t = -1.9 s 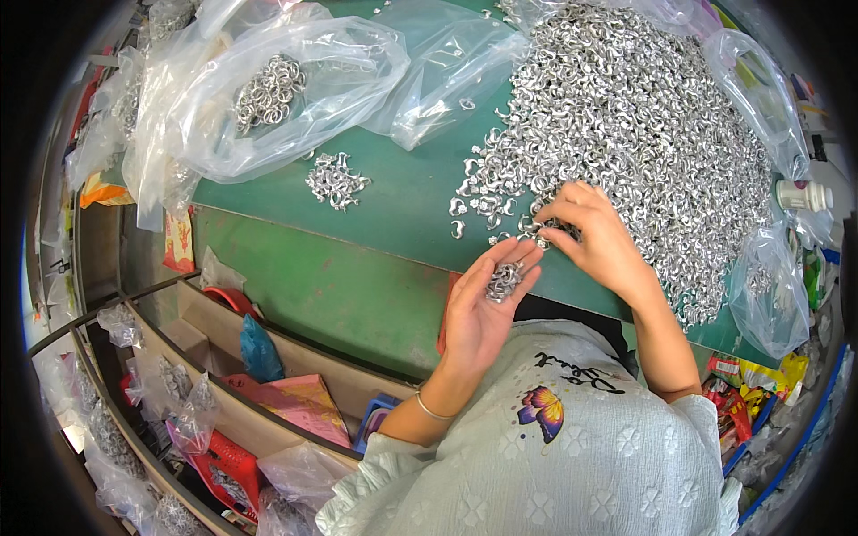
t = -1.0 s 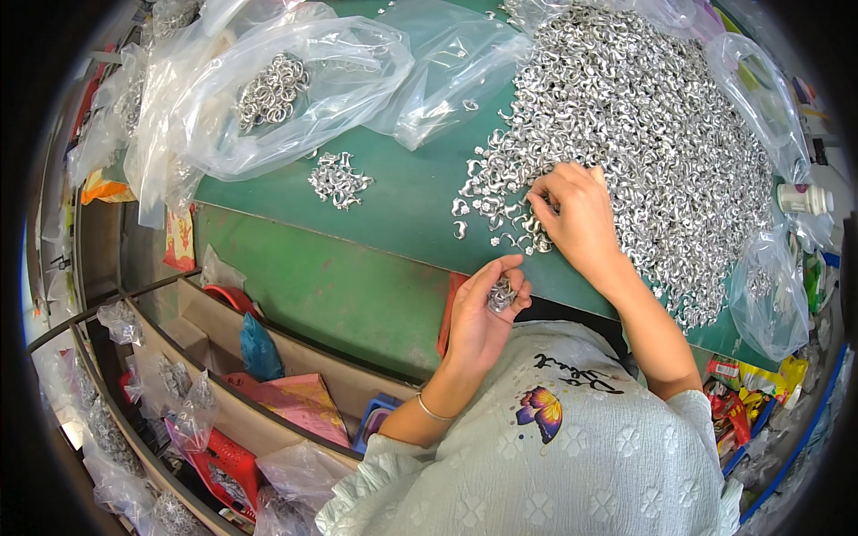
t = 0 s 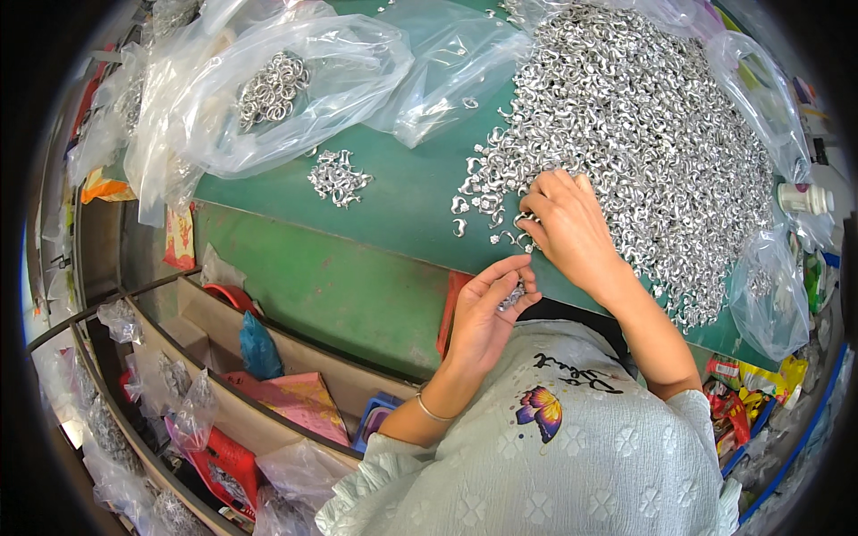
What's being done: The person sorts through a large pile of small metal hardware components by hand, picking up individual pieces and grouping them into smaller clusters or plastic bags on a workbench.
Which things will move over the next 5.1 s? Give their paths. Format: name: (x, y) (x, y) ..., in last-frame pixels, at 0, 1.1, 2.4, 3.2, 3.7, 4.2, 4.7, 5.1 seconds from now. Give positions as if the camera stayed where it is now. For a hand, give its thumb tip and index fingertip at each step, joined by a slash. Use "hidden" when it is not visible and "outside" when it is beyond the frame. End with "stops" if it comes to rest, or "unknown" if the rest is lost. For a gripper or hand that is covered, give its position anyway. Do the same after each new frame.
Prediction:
left hand: (513, 275)/(526, 257) (515, 281)/(528, 268) (494, 266)/(521, 256) (506, 271)/(526, 264) (502, 269)/(522, 260) (490, 261)/(511, 245) (496, 265)/(513, 250) (504, 272)/(517, 255)
right hand: (527, 221)/(533, 214) (515, 240)/(519, 230) (529, 223)/(534, 220) (533, 228)/(536, 221) (512, 226)/(516, 210) (521, 251)/(528, 240) (519, 237)/(521, 225) (507, 194)/(502, 175)

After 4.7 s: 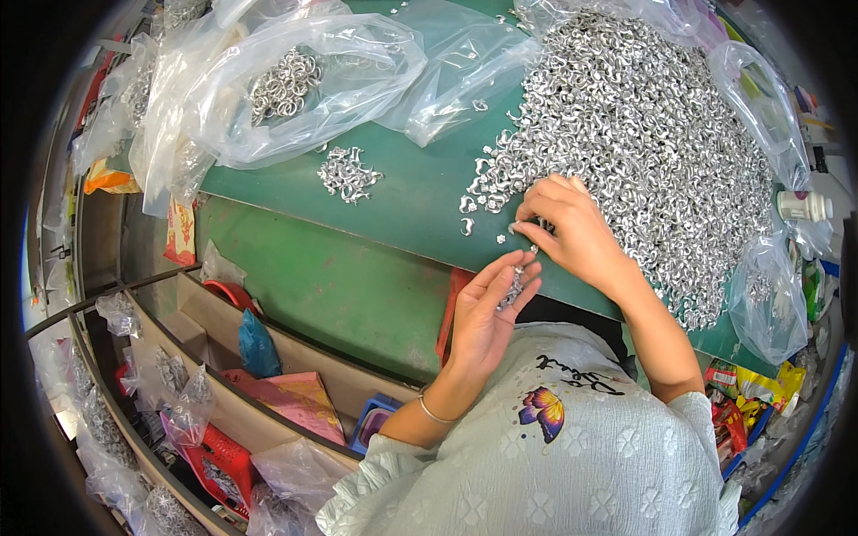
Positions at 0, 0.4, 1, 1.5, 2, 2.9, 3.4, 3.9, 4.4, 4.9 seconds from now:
left hand: (503, 265)/(519, 250) (510, 271)/(524, 255) (517, 280)/(526, 259) (509, 266)/(519, 248) (502, 267)/(520, 253) (502, 268)/(511, 247) (501, 269)/(512, 247) (493, 263)/(511, 250) (490, 257)/(507, 241) (487, 269)/(506, 262)
right hand: (526, 237)/(528, 226) (516, 196)/(511, 176) (511, 193)/(506, 178) (528, 227)/(526, 217) (513, 194)/(515, 185) (545, 195)/(537, 189) (519, 205)/(518, 194) (523, 212)/(517, 196) (532, 241)/(524, 228) (494, 230)/(496, 216)

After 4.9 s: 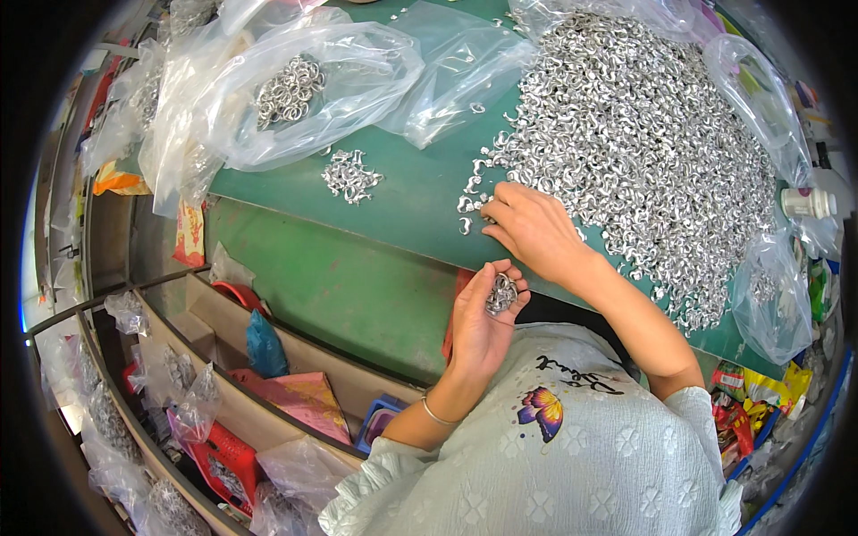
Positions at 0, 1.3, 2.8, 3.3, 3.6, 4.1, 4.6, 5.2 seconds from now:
handful of curved silver metal parts: (501, 293) (508, 287) (508, 272) (505, 273) (506, 274) (508, 275) stops
small cluster of silver metal hooks: hidden hidden (530, 167) (537, 209) (537, 217) (539, 224) (540, 234) (543, 242)
left hand: (486, 268)/(505, 261) (498, 267)/(511, 250) (519, 274)/(518, 245) (510, 271)/(512, 244) unknown
right hand: (492, 230)/(494, 216) (520, 213)/(521, 195) (547, 146)/(510, 144) (544, 206)/(512, 182) (544, 218)/(514, 191) (554, 215)/(517, 201) (556, 228)/(516, 207) (552, 240)/(517, 215)

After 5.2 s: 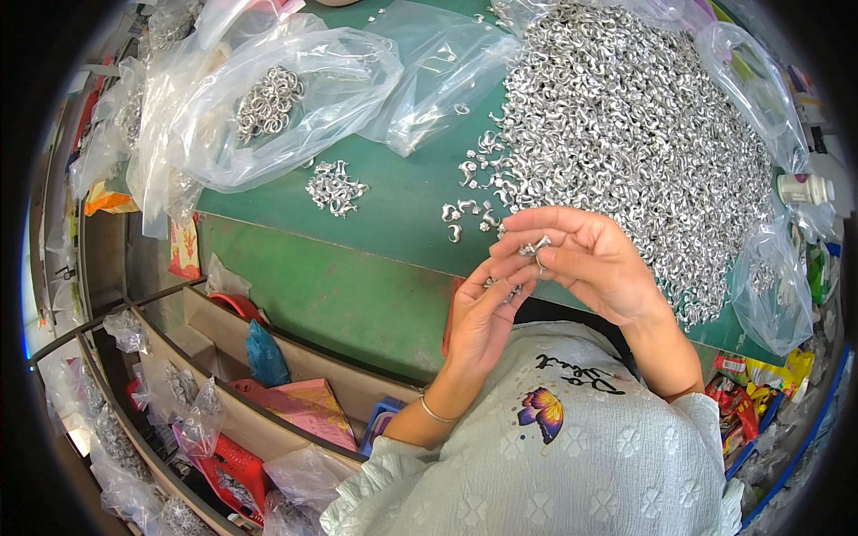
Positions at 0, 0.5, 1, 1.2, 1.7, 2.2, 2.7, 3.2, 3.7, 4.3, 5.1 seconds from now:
handful of curved silver metal parts: (503, 287) (498, 285) (494, 283) (495, 283) (494, 282) (494, 284) (502, 281) (486, 282) (472, 297) (472, 295) (559, 293)
small cluster of silver metal hooks: (535, 251) (539, 263) (539, 263) (542, 264) (543, 266) (543, 269) (534, 245) (509, 234) (500, 241) (539, 260) (624, 279)
left hand: (505, 278)/(511, 251) (504, 277)/(512, 249) (507, 278)/(515, 249) (504, 278)/(515, 250) (503, 278)/(512, 250) (504, 279)/(510, 248) (510, 276)/(515, 247) (486, 278)/(493, 252) (455, 277)/(477, 260) (480, 291)/(486, 268) (573, 284)/(582, 270)
right hand: (544, 248)/(506, 223) (539, 268)/(509, 238) (556, 239)/(508, 237) (564, 233)/(512, 232) (546, 269)/(514, 239) (538, 282)/(514, 243) (542, 240)/(512, 226) (519, 224)/(489, 210) (512, 233)/(487, 223) (555, 265)/(524, 234) (631, 285)/(612, 259)

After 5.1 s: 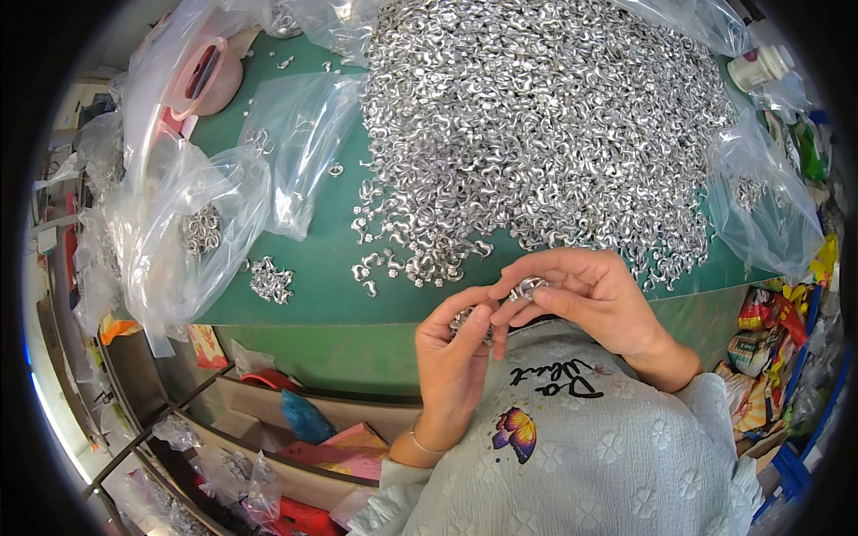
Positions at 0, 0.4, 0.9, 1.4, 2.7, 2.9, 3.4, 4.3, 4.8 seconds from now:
small cluster of silver metal hooks: (527, 288) (536, 283) (526, 279) (515, 269) (514, 268) (512, 275) (506, 279) stops
right hand: (539, 291)/(505, 272) (544, 285)/(508, 267) (542, 278)/(499, 262) (533, 282)/(494, 250) (531, 275)/(494, 249) (527, 283)/(493, 250) (535, 270)/(490, 254) (529, 284)/(489, 265) (529, 278)/(483, 262)

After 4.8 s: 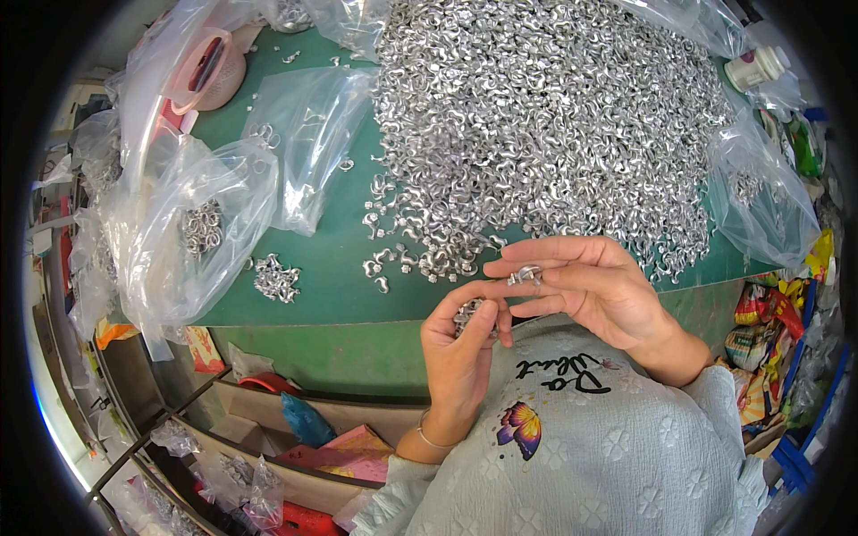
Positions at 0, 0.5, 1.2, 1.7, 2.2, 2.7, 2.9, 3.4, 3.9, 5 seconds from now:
handful of curved silver metal parts: (469, 316) (453, 297) (430, 282) (465, 311) (448, 313) (434, 306) (434, 311) (424, 324) (426, 318) (439, 321)
small cluster of silver metal hooks: (524, 276) (540, 190) hidden hidden hidden hidden hidden hidden hidden hidden
left hand: (489, 305)/(495, 283) (468, 285)/(471, 264) (435, 262)/(438, 245) (440, 288)/(471, 278) (424, 302)/(443, 277) (396, 296)/(423, 266) (400, 295)/(425, 271) (403, 298)/(418, 279) (402, 295)/(418, 276) (441, 306)/(444, 287)
right hand: (551, 269)/(505, 254) (562, 177)/(518, 163) unknown

